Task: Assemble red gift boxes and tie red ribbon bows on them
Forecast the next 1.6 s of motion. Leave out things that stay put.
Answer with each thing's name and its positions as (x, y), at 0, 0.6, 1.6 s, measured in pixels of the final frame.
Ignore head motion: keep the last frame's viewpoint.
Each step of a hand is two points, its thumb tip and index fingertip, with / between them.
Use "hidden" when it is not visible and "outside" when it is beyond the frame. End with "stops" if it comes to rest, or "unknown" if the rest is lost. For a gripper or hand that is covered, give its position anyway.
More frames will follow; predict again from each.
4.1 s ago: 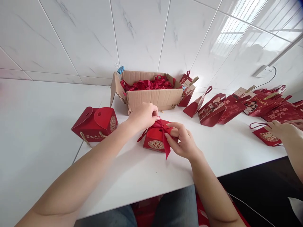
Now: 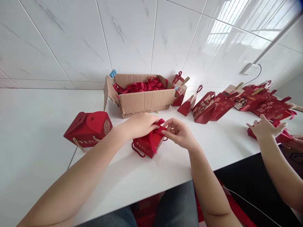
right hand: (162, 132)/(164, 129) (165, 142)/(170, 141) (152, 146)/(161, 152)

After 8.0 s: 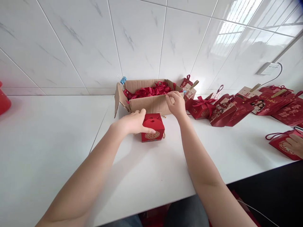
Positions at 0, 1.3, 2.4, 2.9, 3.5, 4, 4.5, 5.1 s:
red gift box with gold handles: (152, 127) (152, 127) (152, 127) (152, 127) (152, 127) (150, 131) (154, 133) (155, 134)
red satin ribbon: hidden hidden (222, 70) (275, 163) (206, 108) (181, 141) (180, 142) (179, 143)
left hand: (156, 132)/(144, 121) (128, 110)/(134, 110) (134, 108)/(135, 99) (136, 103)/(134, 91) (150, 131)/(142, 113) (154, 142)/(139, 118) (155, 144)/(143, 120) (155, 144)/(145, 120)
right hand: (167, 96)/(165, 95) (164, 107)/(161, 94) (249, 73)/(252, 56) (279, 119)/(271, 117) (197, 111)/(192, 115) (175, 122)/(181, 130) (174, 124)/(182, 131) (171, 126)/(178, 133)

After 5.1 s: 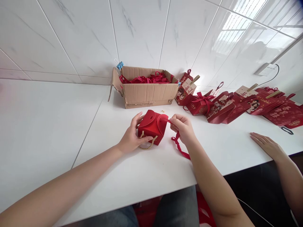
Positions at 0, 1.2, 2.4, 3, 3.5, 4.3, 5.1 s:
red gift box with gold handles: (152, 127) (154, 130) (157, 133) (158, 136) (160, 135) (164, 138) (164, 140)
red satin ribbon: (177, 137) (176, 142) (178, 141) (180, 142) (176, 138) (183, 153) (184, 153)
left hand: (152, 138)/(142, 113) (153, 140)/(144, 114) (153, 142)/(146, 116) (152, 145)/(148, 118) (150, 142)/(149, 119) (165, 114)/(161, 116) (170, 118)/(166, 119)
right hand: (170, 120)/(176, 126) (166, 125)/(173, 130) (170, 128)/(169, 128) (175, 130)/(169, 126) (190, 119)/(182, 109) (171, 119)/(178, 118) (167, 120)/(174, 123)

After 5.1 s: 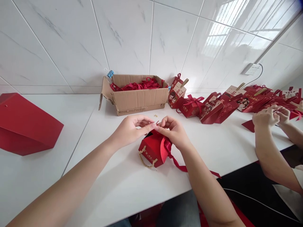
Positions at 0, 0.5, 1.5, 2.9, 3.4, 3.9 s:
red gift box with gold handles: (155, 147) (152, 150) (144, 155) (139, 150) stops
red satin ribbon: (173, 159) (171, 159) (127, 123) (134, 129) (136, 138) (120, 120)
left hand: (157, 124)/(155, 125) (154, 127)/(147, 134) (44, 63)/(48, 75) unknown
right hand: (155, 126)/(164, 128) (154, 127)/(158, 127) (153, 135)/(144, 137) (166, 149)/(163, 166) (174, 116)/(171, 119) (143, 78)/(134, 91)

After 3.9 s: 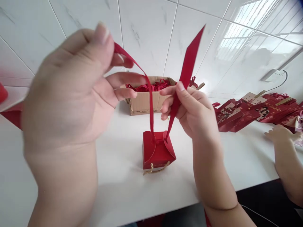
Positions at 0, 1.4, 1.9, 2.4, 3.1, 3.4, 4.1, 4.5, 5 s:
red satin ribbon: (152, 123) (169, 103) (169, 117) (166, 116) (164, 115) (162, 122) (158, 121) (158, 119) (166, 127)
left hand: (117, 34)/(123, 62) (173, 98)/(175, 101) (160, 127)/(161, 133) (166, 113)/(160, 116) (159, 94)/(161, 99) (149, 95)/(150, 98) (138, 77)/(140, 79) (150, 77)/(148, 79) (139, 82)/(141, 94)
right hand: (177, 82)/(164, 94) (171, 91)/(160, 104) (169, 98)/(166, 113) (171, 110)/(173, 126) (174, 119)/(166, 127) (173, 125)/(165, 133) (172, 135)/(158, 140) (168, 134)/(155, 136) (182, 127)/(171, 129)

